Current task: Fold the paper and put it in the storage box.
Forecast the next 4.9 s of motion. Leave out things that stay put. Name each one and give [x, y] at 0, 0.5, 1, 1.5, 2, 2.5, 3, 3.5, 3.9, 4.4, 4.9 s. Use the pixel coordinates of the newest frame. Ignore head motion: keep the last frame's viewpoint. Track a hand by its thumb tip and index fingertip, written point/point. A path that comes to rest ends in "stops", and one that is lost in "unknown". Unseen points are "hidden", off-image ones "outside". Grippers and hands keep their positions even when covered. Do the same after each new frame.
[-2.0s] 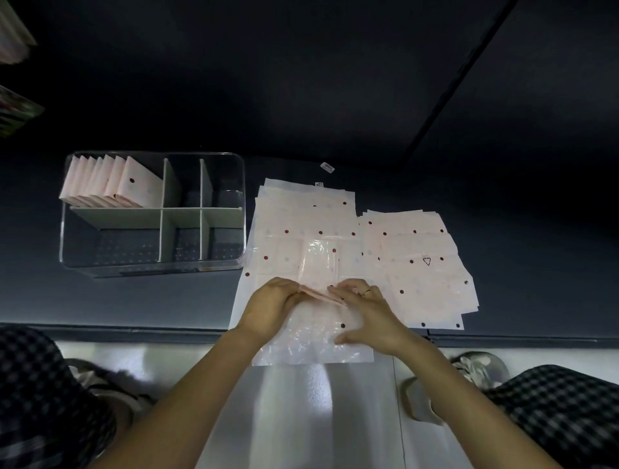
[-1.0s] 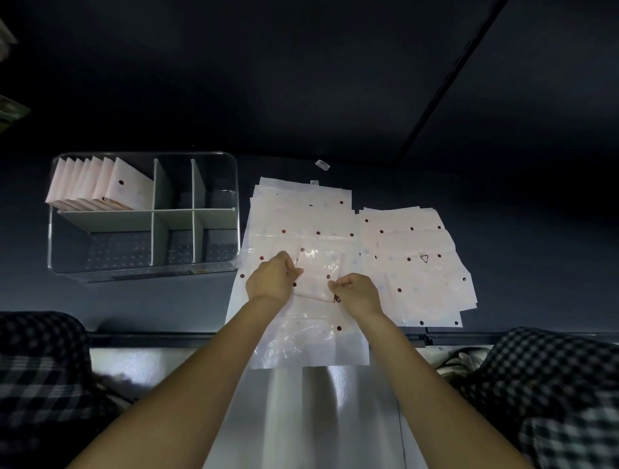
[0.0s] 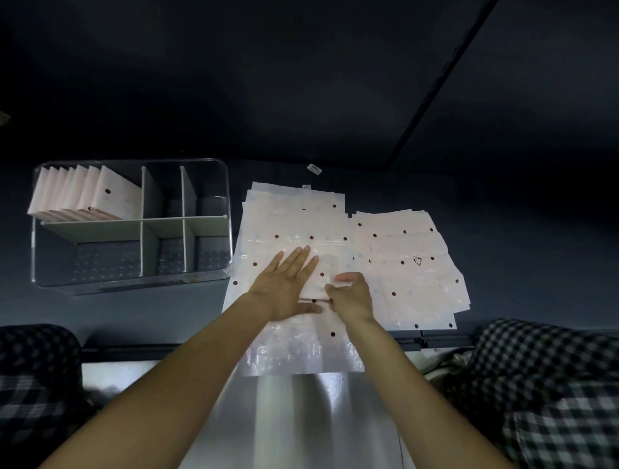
pink dotted plastic bag: [319, 277] [291, 267] [179, 214] [123, 181] [119, 194] stops
pink dotted plastic bag: [305, 323] [305, 323] [305, 323] [305, 323] [305, 323] [305, 323] [301, 304] [310, 280] [302, 276] [292, 275] [297, 282]
left hand: [322, 306]/[315, 253] [282, 251]/[260, 269] [160, 209]/[159, 212] [95, 208]/[102, 198] [84, 207]/[86, 193] [242, 269]/[247, 266] [265, 355]/[283, 334] [263, 276]/[263, 244] [281, 354]/[277, 308] [286, 347]/[285, 302] [262, 351]/[267, 305]
right hand: [328, 285]/[337, 278] [297, 234]/[298, 219] [200, 201]/[185, 212] [131, 164]/[141, 178] [111, 186]/[128, 205] [289, 282]/[287, 270] [351, 353]/[325, 325] [334, 257]/[342, 262] [324, 249]/[328, 248] [298, 284]/[301, 253] [340, 343]/[346, 307]

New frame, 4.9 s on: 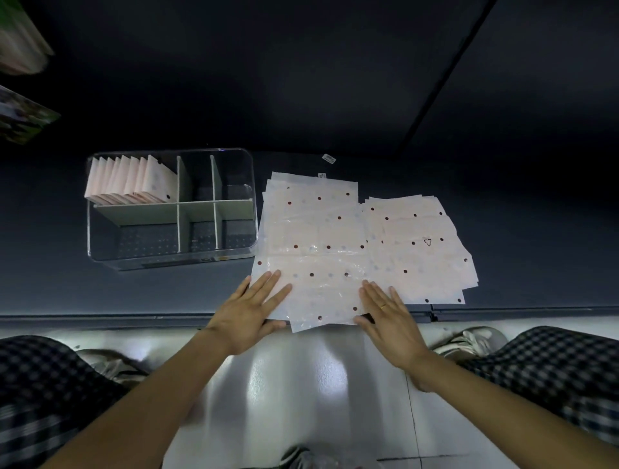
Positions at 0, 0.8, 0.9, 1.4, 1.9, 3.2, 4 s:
pink dotted plastic bag: [316, 258] [313, 258] [313, 263] [314, 281] [320, 271] [326, 278] [327, 282]
left hand: [286, 319]/[289, 279] [290, 303]/[289, 274] [289, 297]/[288, 270] [277, 287]/[274, 301] [283, 282]/[267, 252] [316, 308]/[310, 270] [315, 329]/[329, 307]
right hand: [356, 314]/[361, 282] [341, 291]/[343, 291] [339, 287]/[338, 284] [342, 277]/[342, 271] [356, 264]/[361, 251] [389, 302]/[365, 274] [337, 332]/[335, 308]

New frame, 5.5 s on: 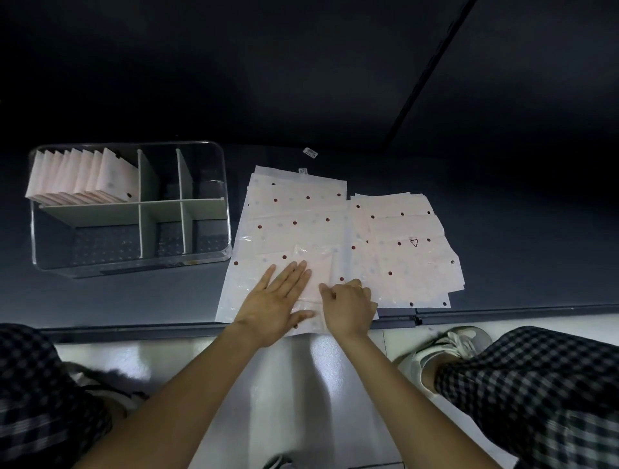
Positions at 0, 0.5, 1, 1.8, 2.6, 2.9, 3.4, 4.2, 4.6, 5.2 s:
pink dotted plastic bag: [313, 277] [303, 264] [197, 222] [125, 163] [122, 174] stops
pink dotted plastic bag: hidden [299, 285] [299, 285] [299, 285] [299, 285] [299, 285] [297, 282] [306, 246] [300, 250] [305, 252]
left hand: [310, 309]/[307, 266] [291, 260]/[303, 254] [164, 239]/[159, 228] [87, 178]/[104, 168] [117, 188]/[118, 180] [278, 311]/[286, 280] [282, 312]/[302, 307] [300, 305]/[296, 271] [296, 323]/[293, 279] [281, 321]/[289, 283]
right hand: [326, 281]/[330, 296] [311, 245]/[325, 239] [202, 219]/[197, 217] [128, 156]/[138, 154] [159, 186]/[152, 185] [300, 292]/[302, 264] [334, 339]/[324, 295] [332, 220]/[348, 233] [324, 230]/[326, 211] [345, 292]/[351, 281]

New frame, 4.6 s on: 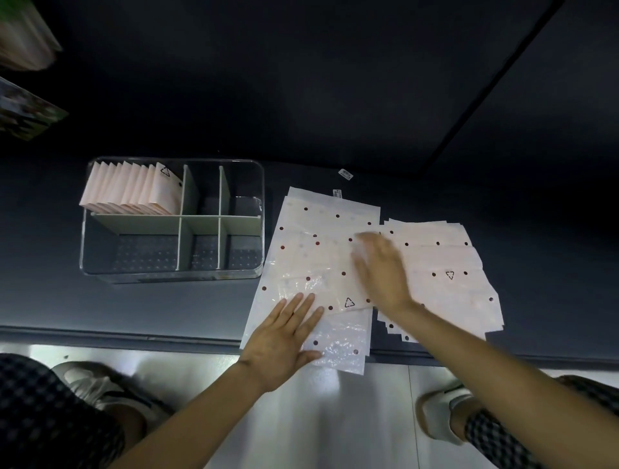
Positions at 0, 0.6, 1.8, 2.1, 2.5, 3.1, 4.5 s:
pink dotted plastic bag: [331, 274] [336, 276] [330, 303] [328, 291] [333, 292] [333, 291] [328, 309]
left hand: [322, 350]/[321, 303] [307, 346]/[317, 307] [289, 307]/[287, 313] [287, 294]/[278, 280] [331, 319]/[319, 276] [331, 327]/[316, 279] [302, 295]/[303, 289]
right hand: [357, 255]/[359, 236] [374, 322]/[381, 310] [367, 338]/[362, 311] [372, 293]/[387, 298] [371, 292]/[378, 285] [333, 306]/[347, 268] [341, 305]/[349, 277]

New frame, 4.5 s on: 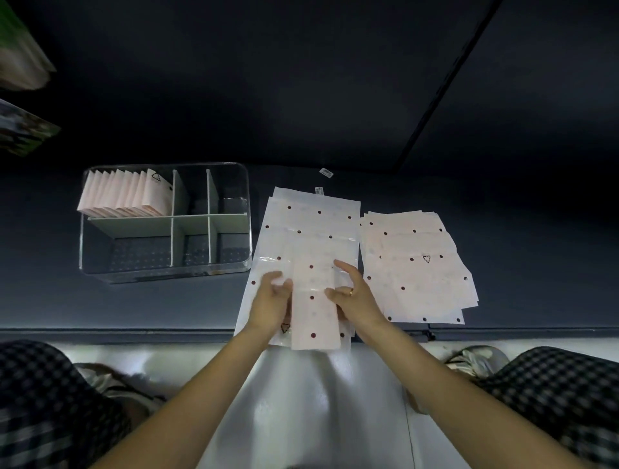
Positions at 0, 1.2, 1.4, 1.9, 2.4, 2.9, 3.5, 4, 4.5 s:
pink dotted plastic bag: [314, 295] [314, 284] [318, 284] [320, 278] [244, 268] [175, 176] [158, 188] [164, 187] [164, 187]
left hand: [289, 283]/[290, 278] [295, 289]/[288, 282] [318, 312]/[317, 276] [294, 295]/[313, 267] [262, 240]/[249, 251] [147, 196]/[150, 193] [155, 209]/[160, 198] [152, 200]/[159, 195] [187, 218]/[187, 203]
right hand: [326, 290]/[332, 265] [328, 287]/[337, 300] [327, 287]/[337, 300] [328, 285]/[347, 279] [252, 263]/[251, 264] [173, 183]/[177, 174] [136, 172]/[166, 186] [173, 195]/[170, 205] [312, 357]/[313, 311]

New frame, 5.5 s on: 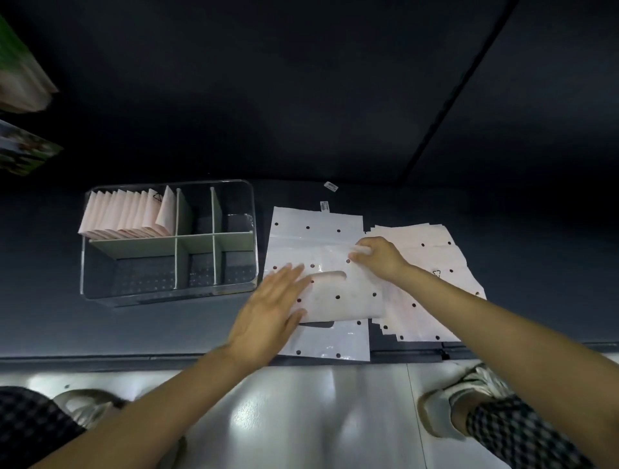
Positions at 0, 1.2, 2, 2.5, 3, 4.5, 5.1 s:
pink dotted plastic bag: [331, 282] [326, 285] [320, 288] [328, 301] [332, 300] [329, 297] [318, 317]
left hand: [304, 307]/[309, 273] [291, 357]/[297, 311] [294, 335]/[294, 300] [281, 306]/[279, 319] [330, 321]/[325, 291] [318, 315]/[313, 277] [315, 338]/[333, 321]
right hand: [350, 253]/[352, 260] [368, 345]/[370, 306] [348, 316]/[350, 319] [370, 302]/[369, 306] [373, 293]/[390, 304] [399, 332]/[376, 311] [347, 353]/[341, 328]

